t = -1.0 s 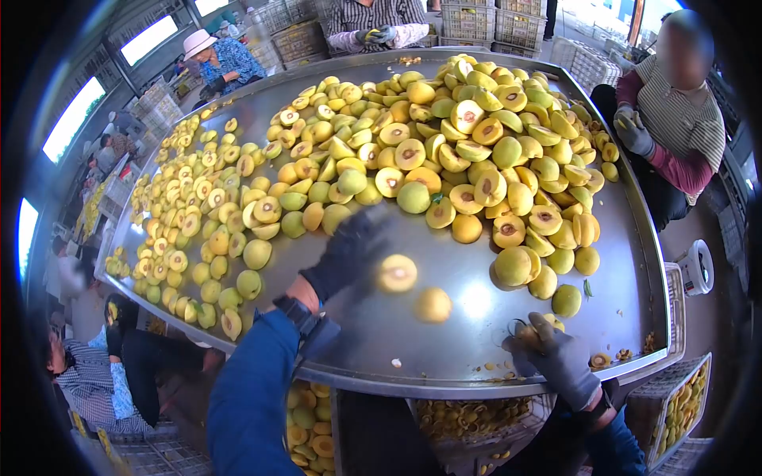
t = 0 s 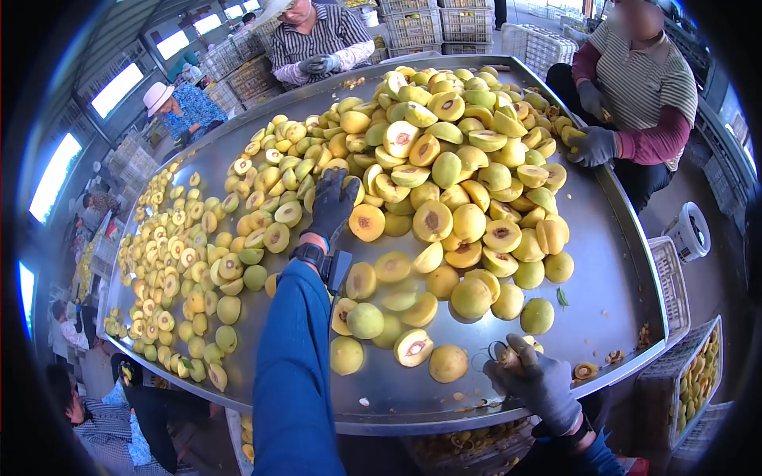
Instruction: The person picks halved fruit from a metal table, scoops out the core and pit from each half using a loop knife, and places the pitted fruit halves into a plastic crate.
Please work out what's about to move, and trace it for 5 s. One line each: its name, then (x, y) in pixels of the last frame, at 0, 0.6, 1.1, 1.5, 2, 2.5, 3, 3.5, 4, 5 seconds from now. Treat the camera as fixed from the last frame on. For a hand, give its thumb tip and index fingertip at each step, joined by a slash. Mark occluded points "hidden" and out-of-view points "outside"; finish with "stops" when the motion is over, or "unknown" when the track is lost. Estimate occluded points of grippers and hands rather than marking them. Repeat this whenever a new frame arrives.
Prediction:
loop knife: (505, 355) (562, 338) (564, 332) (566, 335) (570, 333) (572, 332) (569, 338) (571, 332) (568, 333) (505, 446)
yellow peach half: hidden (443, 320) (443, 320) (443, 320) (443, 320) (443, 320) (443, 320) (443, 320) (442, 368) (451, 453)
yellow peach half: hidden hidden hidden (418, 173) (416, 172) (420, 212) hidden hidden hidden hidden
yellow peach half: (413, 347) (413, 347) (413, 347) (413, 347) (413, 347) (413, 347) (413, 347) (413, 347) (420, 388) hidden
left hand: (356, 188)/(344, 172) (391, 232)/(389, 204) (430, 161)/(419, 138) (386, 189)/(387, 177) (408, 181)/(412, 156) (405, 218)/(406, 199) (426, 264)/(413, 218) (444, 231)/(430, 188) (454, 342)/(450, 306) (443, 455)/(454, 426)
right hand: (498, 373)/(514, 342) (558, 348)/(569, 328) (554, 350)/(570, 333) (558, 351)/(569, 339) (563, 344)/(571, 338) (562, 350)/(570, 340) (558, 356)/(568, 342) (557, 348)/(565, 335) (559, 345)/(568, 332) (488, 468)/(499, 443)

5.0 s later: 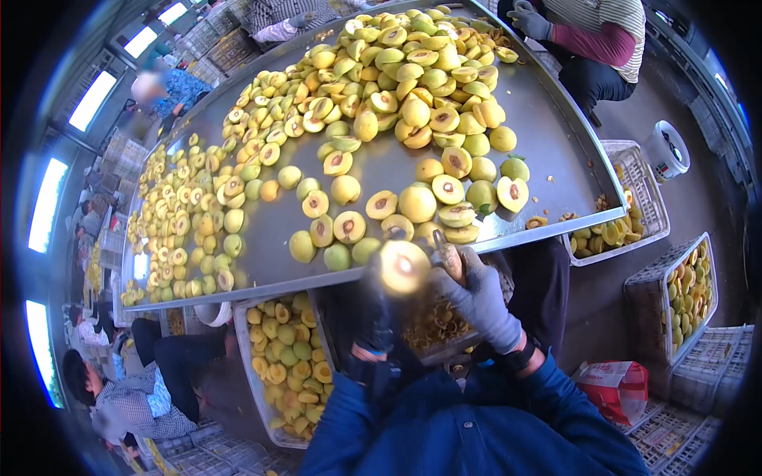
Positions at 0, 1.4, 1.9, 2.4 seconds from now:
loop knife: (448, 256) (441, 355) (431, 359) (438, 369)
yellow peach half: (402, 267) (418, 348) (417, 357) (429, 366)
left hand: (390, 256)/(401, 238) (438, 348)/(423, 317) (417, 357)/(414, 328) (412, 364)/(437, 333)
right hand: (436, 277)/(444, 257) (443, 373)/(460, 366) (438, 377)/(451, 372) (441, 392)/(452, 377)

